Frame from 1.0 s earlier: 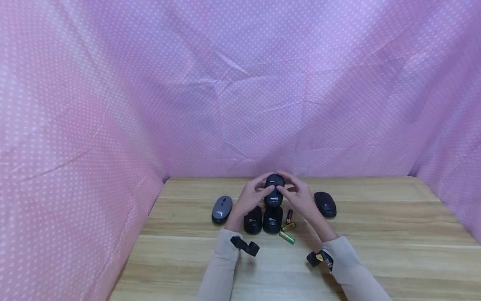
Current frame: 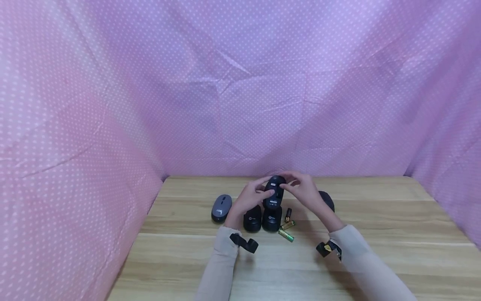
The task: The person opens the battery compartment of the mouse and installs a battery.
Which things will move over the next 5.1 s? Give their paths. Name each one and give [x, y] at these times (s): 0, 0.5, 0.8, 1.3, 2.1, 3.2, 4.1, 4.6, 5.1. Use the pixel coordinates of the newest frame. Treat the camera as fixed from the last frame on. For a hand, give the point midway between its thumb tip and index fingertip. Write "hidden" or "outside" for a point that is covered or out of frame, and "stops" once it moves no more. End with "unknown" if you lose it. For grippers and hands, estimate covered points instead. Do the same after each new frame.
black battery cover: [278, 180] [287, 181] [294, 188] [296, 196] [298, 197] [296, 195] stops
left hand: [273, 185] [269, 183] [266, 182] [266, 181] [265, 180] [264, 179] [264, 179] [265, 180] [267, 182]
right hand: [279, 181] [287, 181] [293, 189] [296, 196] [297, 197] [296, 196] [289, 206] [286, 215] [286, 219]

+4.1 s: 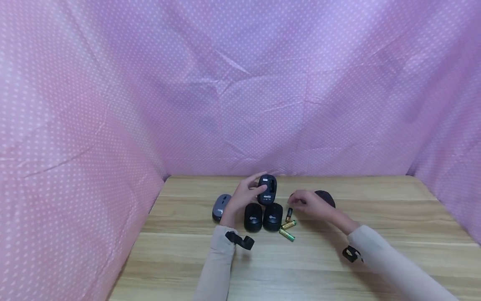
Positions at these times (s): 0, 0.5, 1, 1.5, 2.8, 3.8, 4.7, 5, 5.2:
black and gold AA battery: [289, 214] [289, 216] [290, 216] [290, 216] [281, 191] [278, 183] stops
right hand: [291, 207] [288, 216] [288, 220] [289, 220] [280, 193] [278, 184] stops

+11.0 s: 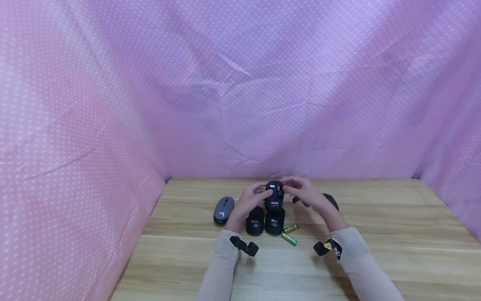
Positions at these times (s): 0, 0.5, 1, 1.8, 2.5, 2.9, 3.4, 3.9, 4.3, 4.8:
black battery cover: [298, 200] [298, 200] [298, 200] [298, 202] [291, 207] [290, 207] [291, 195] [290, 183] [284, 180] [281, 178]
right hand: [282, 186] [297, 188] [301, 196] [300, 204] [292, 206] [291, 208] [291, 196] [291, 183] [285, 181] [283, 179]

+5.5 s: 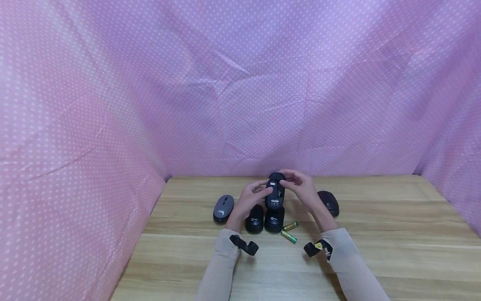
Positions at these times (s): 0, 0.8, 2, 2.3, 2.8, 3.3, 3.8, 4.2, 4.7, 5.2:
black wireless mouse: [274, 194] [274, 193] [273, 191] [273, 191] [273, 192] [274, 193] [275, 193] [276, 191] [279, 187] [284, 182]
right hand: [280, 177] [277, 181] [276, 182] [277, 182] [276, 184] [277, 185] [278, 187] [280, 189] [284, 187] [289, 183]

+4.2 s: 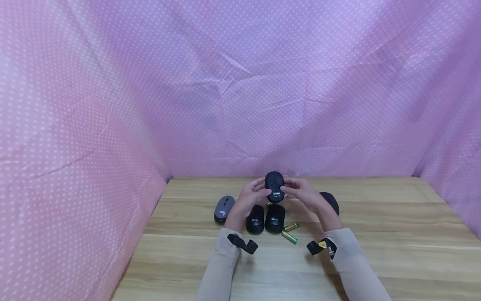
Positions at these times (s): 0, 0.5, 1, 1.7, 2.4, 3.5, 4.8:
black wireless mouse: [275, 187] [278, 183] [283, 178] [289, 181] [301, 190] [306, 200] [306, 202]
left hand: [268, 185] [270, 183] [277, 179] [286, 185] [300, 195] [305, 202] [305, 205]
right hand: [279, 186] [283, 184] [288, 180] [293, 184] [304, 194] [309, 203] [308, 205]

